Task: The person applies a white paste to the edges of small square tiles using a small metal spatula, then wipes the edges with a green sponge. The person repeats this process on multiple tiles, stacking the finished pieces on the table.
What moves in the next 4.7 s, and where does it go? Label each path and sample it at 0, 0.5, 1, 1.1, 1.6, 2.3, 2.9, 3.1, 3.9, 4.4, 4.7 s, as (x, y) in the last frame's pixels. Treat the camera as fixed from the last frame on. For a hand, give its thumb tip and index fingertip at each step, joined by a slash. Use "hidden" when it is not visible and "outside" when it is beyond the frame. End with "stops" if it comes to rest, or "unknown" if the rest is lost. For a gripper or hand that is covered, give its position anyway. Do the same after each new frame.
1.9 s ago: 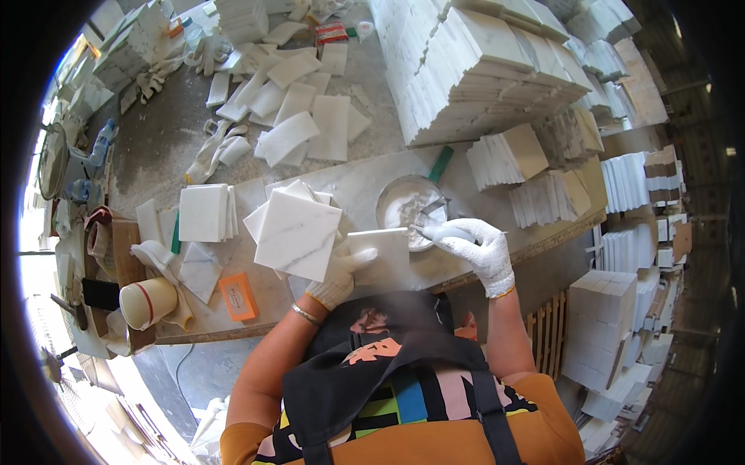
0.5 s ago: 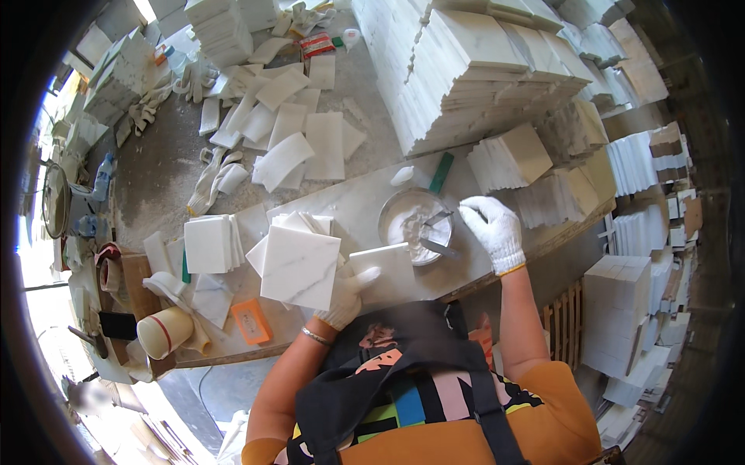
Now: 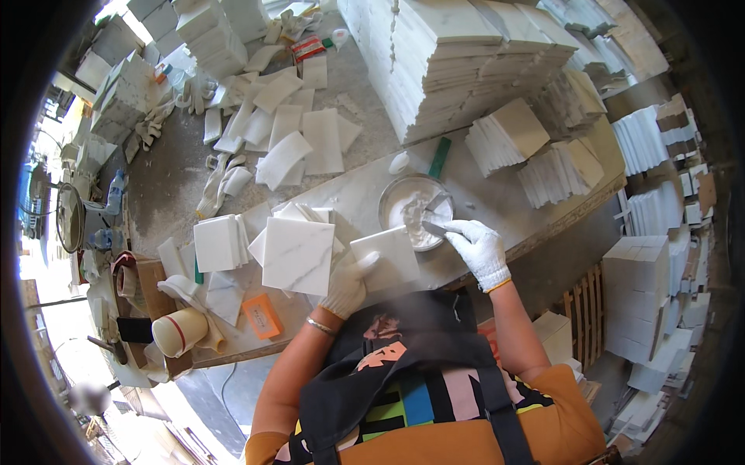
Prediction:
small white squeeze bottle: (399, 163) (399, 163) (399, 163) (399, 163) (399, 163) (399, 163) (399, 163) (399, 163) (444, 226) (444, 234) (442, 233)
right hand: (450, 236)/(450, 223) (447, 230)/(443, 221) (449, 236)/(446, 224) (450, 236)/(447, 223) (451, 235)/(448, 222) (458, 237)/(454, 227) (450, 170)/(457, 153) (415, 168)/(408, 143) (449, 238)/(444, 220) stops

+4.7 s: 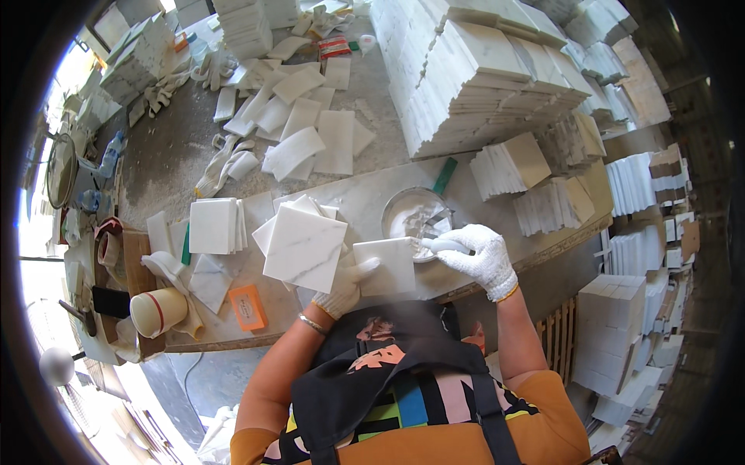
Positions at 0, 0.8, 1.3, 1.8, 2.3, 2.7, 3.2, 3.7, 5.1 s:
square white marble tile: (384, 267) (384, 267) (384, 267) (385, 267) (384, 267) (385, 266) (385, 262) (383, 259) (389, 251)
small white squeeze bottle: (445, 246) (445, 245) (444, 246) (449, 247) (449, 181) (403, 180) stops
right hand: (445, 256)/(442, 238) (443, 255)/(442, 237) (442, 255)/(443, 238) (447, 256)/(446, 240) (443, 194)/(446, 177) (403, 181)/(400, 174) (463, 202)/(464, 195) (434, 245)/(436, 234) (434, 266)/(435, 242)

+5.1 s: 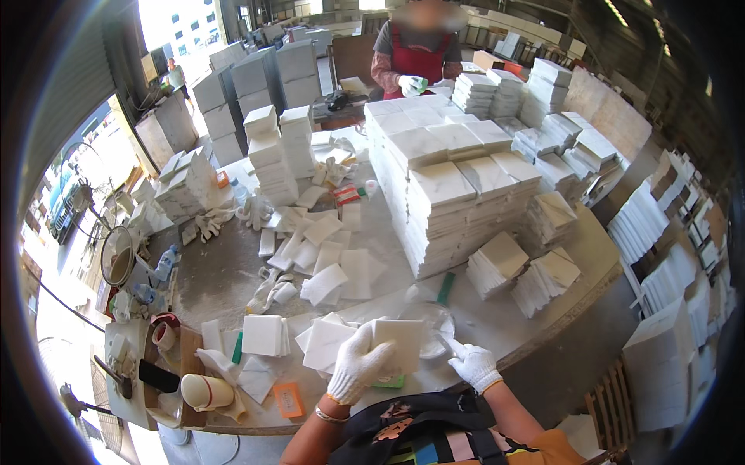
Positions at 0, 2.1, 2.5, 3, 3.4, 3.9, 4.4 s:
square white marble tile: (396, 345) (342, 349) stops
flat metal spatula blade: (449, 343) (416, 326) (378, 338) (376, 341) (370, 345) stops
left hand: (393, 345)/(389, 329) (362, 361)/(335, 329) (372, 372)/(338, 330) (372, 371)/(338, 330) (374, 371)/(339, 333) (371, 375)/(336, 335) (368, 373)/(336, 335)
right hand: (450, 362)/(448, 343) (431, 336)/(422, 326) (396, 337)/(380, 327) (398, 345)/(378, 333) (387, 352)/(371, 336) (384, 355)/(368, 341) (382, 357)/(367, 341)

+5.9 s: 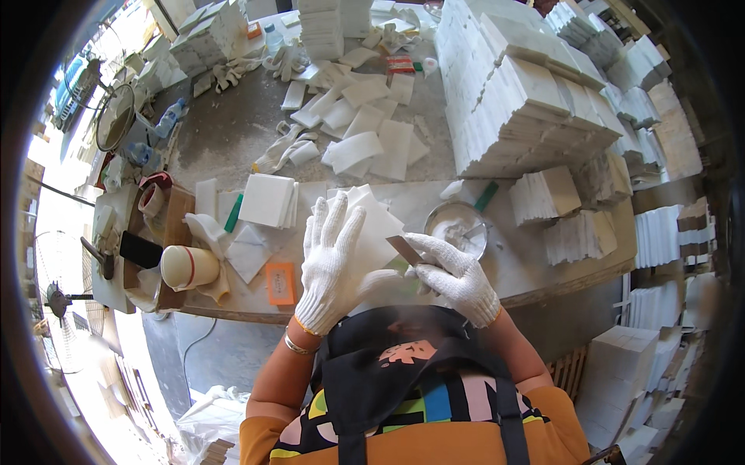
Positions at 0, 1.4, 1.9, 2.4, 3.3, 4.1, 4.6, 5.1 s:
square white marble tile: (364, 235) (362, 237) (371, 247) (373, 256) (371, 253) (377, 250) stops
flat metal spatula blade: (405, 250) (438, 238) (398, 238) (397, 250) (401, 262) (423, 272) hidden hidden
left hand: (395, 277)/(360, 211) (396, 326)/(406, 279) (376, 274)/(368, 217) (373, 286)/(378, 223) (369, 293)/(370, 229) (374, 278)/(376, 223) (380, 275)/(381, 223) (381, 278)/(382, 223)
right hand: (421, 272)/(409, 240) (448, 250)/(438, 235) (411, 251)/(397, 234) (406, 258)/(392, 243) (408, 268)/(396, 251) (428, 277)/(431, 255) (426, 285)/(427, 259) (419, 283)/(419, 261)

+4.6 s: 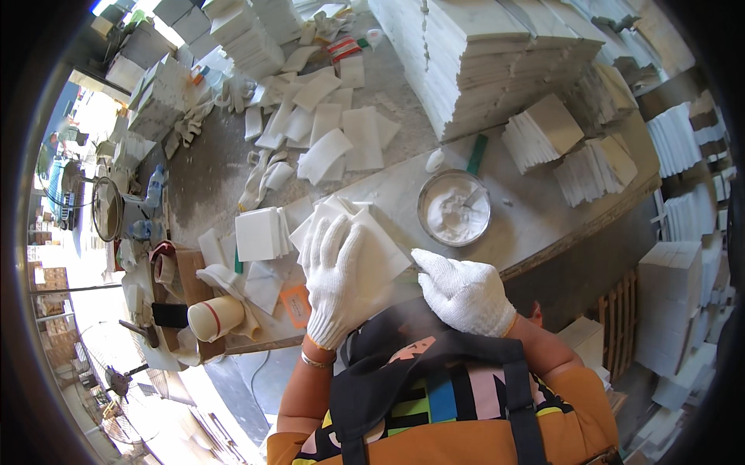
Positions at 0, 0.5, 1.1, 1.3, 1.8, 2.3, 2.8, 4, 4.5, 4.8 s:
square white marble tile: (370, 252) (370, 255) (367, 251) (360, 249) (346, 242) (346, 246) (346, 250) (355, 241) stops
flat metal spatula blade: hidden hidden (425, 235) (431, 221) (343, 235) (354, 237) (344, 235) (400, 210) (377, 223) (380, 218)
left hand: (382, 278)/(360, 229) (383, 280)/(362, 229) (373, 290)/(374, 257) (349, 267)/(345, 244) (337, 251)/(333, 228) (343, 256)/(335, 233) (346, 254)/(333, 233) (356, 216)/(334, 171) (380, 272)/(328, 210) (376, 270)/(327, 209)
right hand: (427, 278)/(419, 253) (421, 277)/(414, 254) (442, 250)/(431, 229) (446, 233)/(434, 209) (372, 219)/(346, 212) (386, 226)/(357, 218) (379, 242)/(354, 221) (429, 216)/(408, 199) (406, 221)/(384, 210) (411, 225)/(388, 210)

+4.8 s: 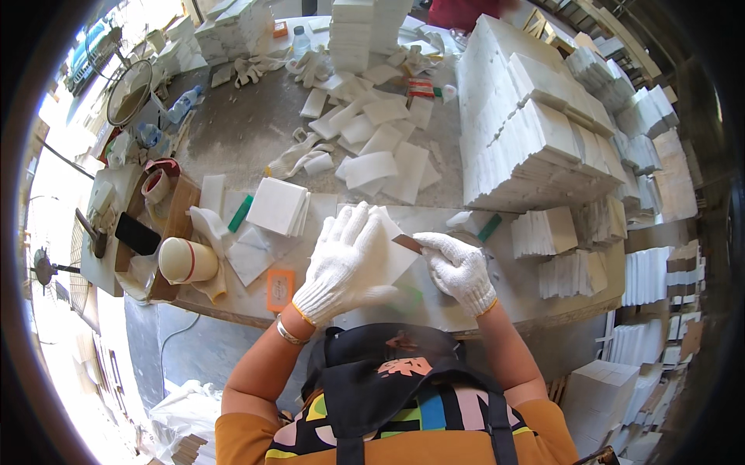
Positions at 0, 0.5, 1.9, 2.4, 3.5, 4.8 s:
flat metal spatula blade: (409, 243) (426, 237) (457, 261) (459, 278) (455, 281) (414, 269)
left hand: (386, 285)/(376, 214) (392, 283)/(376, 204) (379, 270)/(383, 258) (365, 308)/(352, 234) (357, 302)/(334, 249) (365, 299)/(347, 250)
right hand: (432, 260)/(419, 239) (440, 253)/(435, 232) (462, 270)/(464, 257) (474, 288)/(472, 279) (466, 284)/(463, 278) (437, 282)/(431, 267)

